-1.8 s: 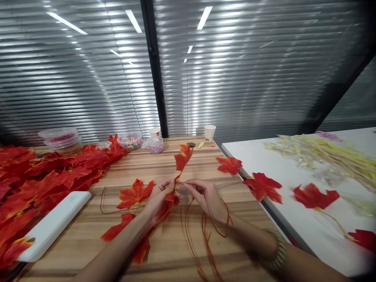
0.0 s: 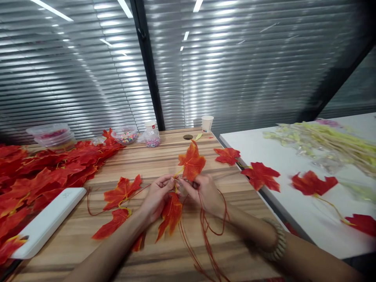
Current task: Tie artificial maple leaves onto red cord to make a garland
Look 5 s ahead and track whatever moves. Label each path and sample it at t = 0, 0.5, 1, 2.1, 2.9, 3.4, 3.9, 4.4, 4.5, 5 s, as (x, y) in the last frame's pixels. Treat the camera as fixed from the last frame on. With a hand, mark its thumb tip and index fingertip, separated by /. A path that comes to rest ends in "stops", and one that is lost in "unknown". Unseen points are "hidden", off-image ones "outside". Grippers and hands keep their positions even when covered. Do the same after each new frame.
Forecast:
red cord: (203, 219) (203, 220) (203, 220) (203, 221) (202, 219) (202, 219) (202, 220) (173, 216) (169, 218) (156, 223)
red-orange maple leaf sprig: (180, 180) (181, 180) (182, 180) (182, 180) (180, 180) (180, 180) (179, 181) (153, 160) (148, 159) (143, 160)
left hand: (177, 180)/(178, 177) (177, 181)/(177, 177) (178, 182)/(177, 177) (179, 184)/(177, 179) (174, 178)/(173, 176) (177, 180)/(176, 178) (176, 180)/(176, 179) (149, 162)/(148, 163) (145, 160)/(144, 161) (140, 161)/(140, 161)
right hand: (181, 180)/(192, 194) (181, 182)/(185, 193) (182, 182)/(187, 193) (180, 183)/(179, 189) (181, 184)/(175, 189) (183, 183)/(182, 190) (181, 180)/(181, 189) (171, 205)/(171, 217) (169, 219)/(165, 219) (159, 247)/(154, 205)

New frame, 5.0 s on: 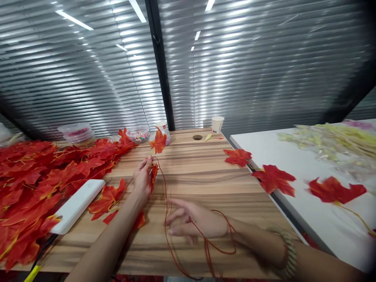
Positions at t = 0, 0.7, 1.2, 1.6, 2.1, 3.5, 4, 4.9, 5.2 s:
red cord: (167, 215) (194, 211) (202, 204) (202, 201) (201, 202) (199, 206) (201, 212) stops
red-orange maple leaf sprig: (156, 157) (150, 158) (167, 163) (183, 161) stops
red-orange maple leaf sprig: hidden hidden hidden hidden (85, 165) (55, 123) (174, 167) (187, 173) (186, 177)
left hand: (153, 158)/(152, 158) (148, 158)/(146, 159) (165, 164)/(161, 157) (126, 158)/(125, 152) (92, 168)/(87, 164) (45, 116)/(53, 122) (155, 147)/(154, 152) (179, 171)/(180, 165) (179, 173)/(183, 171)
right hand: (170, 235)/(165, 199) (176, 197)/(176, 206) (185, 180)/(187, 189) (186, 178)/(187, 186) (184, 180)/(186, 187) (183, 181)/(186, 187) (186, 182)/(191, 187) (193, 176)/(183, 174) unknown

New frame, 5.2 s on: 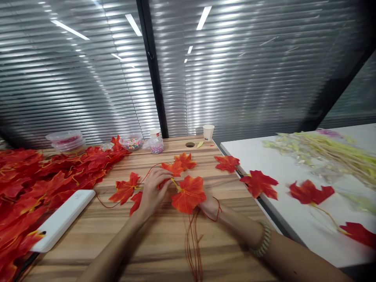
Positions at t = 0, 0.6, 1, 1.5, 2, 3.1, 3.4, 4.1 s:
red-orange maple leaf sprig: (179, 185) (164, 175) (172, 181) (172, 189) (174, 191) (175, 190) stops
left hand: (171, 181)/(176, 179) (161, 175)/(162, 178) (174, 182)/(174, 183) (178, 184)/(177, 177) (179, 185)/(179, 177) (179, 186)/(178, 177) (180, 186)/(179, 178) (180, 188)/(180, 180)

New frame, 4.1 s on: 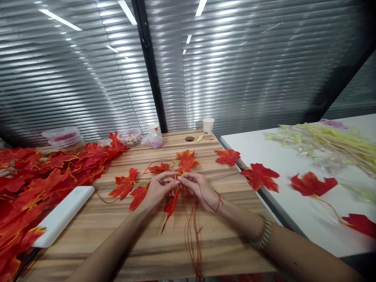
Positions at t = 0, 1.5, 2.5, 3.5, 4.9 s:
red cord: (193, 211) (192, 215) (186, 215) (174, 237) (172, 213)
red-orange maple leaf sprig: (176, 184) (177, 188) (168, 176) (155, 168) (162, 166)
left hand: (179, 183)/(179, 175) (182, 186)/(180, 178) (167, 170)/(166, 168) (153, 163)/(150, 158) (165, 167)/(162, 164)
right hand: (178, 178)/(177, 183) (179, 181)/(178, 184) (176, 181)/(176, 180) (167, 233)/(162, 231) (175, 183)/(176, 187)

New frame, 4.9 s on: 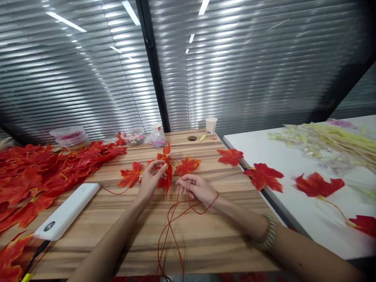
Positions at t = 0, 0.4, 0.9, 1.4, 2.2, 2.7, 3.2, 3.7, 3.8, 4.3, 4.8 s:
red cord: (175, 210) (173, 210) (170, 210) (170, 207) (169, 213) stops
red-orange maple leaf sprig: (165, 164) (163, 162) (163, 162) (163, 162) (176, 170) (178, 170) (177, 169) (165, 162) stops
left hand: (168, 165)/(165, 163) (182, 182)/(176, 193) (183, 192)/(179, 192) (179, 180)/(179, 183) (182, 182)/(182, 187) (182, 183)/(181, 185) (180, 180)/(178, 181) (181, 182)/(178, 182) stops
right hand: (178, 181)/(178, 185) (181, 176)/(181, 180) (187, 170)/(186, 172) (180, 177)/(177, 176) (181, 178)/(182, 179) stops

